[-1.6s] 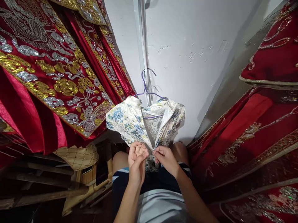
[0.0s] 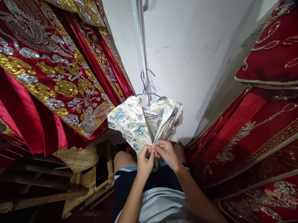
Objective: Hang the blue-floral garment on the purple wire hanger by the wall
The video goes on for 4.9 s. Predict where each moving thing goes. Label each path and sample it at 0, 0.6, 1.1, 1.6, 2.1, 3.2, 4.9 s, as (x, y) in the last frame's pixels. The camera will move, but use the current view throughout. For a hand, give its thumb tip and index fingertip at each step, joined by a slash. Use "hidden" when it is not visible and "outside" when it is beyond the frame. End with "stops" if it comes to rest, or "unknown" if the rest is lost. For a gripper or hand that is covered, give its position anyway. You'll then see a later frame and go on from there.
blue-floral garment: (144, 126) (149, 128) (147, 129) (148, 134) (157, 152) (146, 138) (152, 132)
left hand: (154, 150)/(154, 154) (148, 135)/(149, 133) (126, 100)/(127, 102) (117, 130)/(118, 132) (157, 136)/(158, 135) (118, 130)/(120, 129) (119, 114)/(120, 113)
right hand: (152, 143)/(155, 149) (145, 106)/(147, 110) (149, 118)/(152, 122) (154, 140)/(157, 144) (158, 133)/(148, 143) (162, 114)/(168, 118) (188, 104)/(181, 105)

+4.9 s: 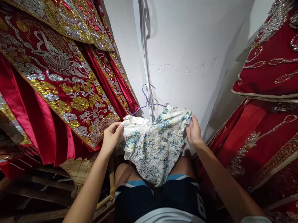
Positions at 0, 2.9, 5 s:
blue-floral garment: (156, 142) (142, 143) (159, 137)
purple wire hanger: (150, 105) (148, 112) (148, 112)
left hand: (124, 125)/(125, 124) (138, 165)/(134, 161) (133, 144)/(134, 140)
right hand: (190, 114)/(183, 115) (155, 154)/(159, 162) (157, 149)/(160, 153)

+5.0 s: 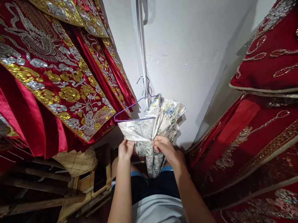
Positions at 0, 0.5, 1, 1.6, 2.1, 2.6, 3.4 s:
blue-floral garment: (155, 131) (165, 140) (163, 166) (149, 149) (144, 149) (145, 145) (153, 142)
purple wire hanger: (142, 103) (142, 103) (142, 103) (142, 103) (142, 103) (142, 103) (154, 103)
left hand: (129, 138)/(130, 134) (153, 143)/(154, 147) (160, 150)/(167, 143) (128, 155)/(125, 157) (111, 143)/(115, 144) (107, 121)/(113, 119) (126, 111)/(130, 111)
right hand: (152, 143)/(154, 147) (158, 138)/(158, 146) (163, 151)/(165, 151) (160, 123)/(154, 116) (159, 122)/(158, 123) (164, 123)/(162, 126) (178, 123)/(189, 99)

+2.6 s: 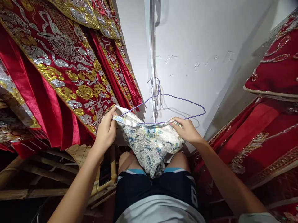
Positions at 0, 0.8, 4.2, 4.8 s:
blue-floral garment: (151, 144) (159, 142) (146, 141) (144, 140)
purple wire hanger: (160, 104) (162, 103) (153, 101) (153, 101)
left hand: (116, 119)/(121, 116) (134, 110)/(137, 110) unknown
right hand: (171, 124)/(168, 126) (186, 124)/(198, 100) (157, 148)/(160, 156) (159, 151)/(163, 158)

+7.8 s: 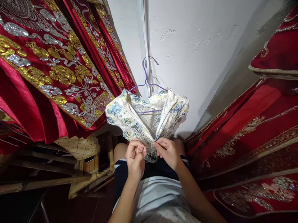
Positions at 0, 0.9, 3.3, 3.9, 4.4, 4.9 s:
blue-floral garment: (147, 121) (147, 120) (163, 132) (169, 149) (139, 131) (145, 131)
left hand: (146, 150)/(143, 150) (153, 142)/(151, 139) (166, 136)/(168, 138) (159, 156)/(153, 158) (112, 126)/(115, 130) (120, 108)/(123, 115)

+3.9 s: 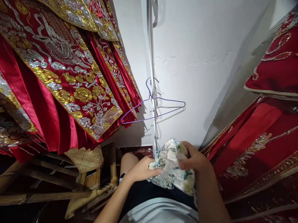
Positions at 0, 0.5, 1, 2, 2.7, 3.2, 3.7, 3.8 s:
blue-floral garment: (173, 166) (144, 145) (150, 145) (168, 135) (160, 130) (158, 133) (156, 135) (156, 133)
purple wire hanger: (152, 105) (152, 105) (152, 105) (155, 100) (146, 90) (156, 93) (165, 96) (163, 90)
left hand: (163, 173)/(157, 175) (118, 139)/(120, 142) (126, 121)/(128, 128) (127, 114)/(129, 112) (133, 105)/(131, 110) unknown
right hand: (180, 170)/(174, 162) (161, 116)/(158, 116) (168, 123)/(174, 126) (190, 106)/(185, 112) (200, 91)/(188, 91) (167, 128)/(161, 127) (208, 115)/(205, 118) (205, 109)/(202, 113)

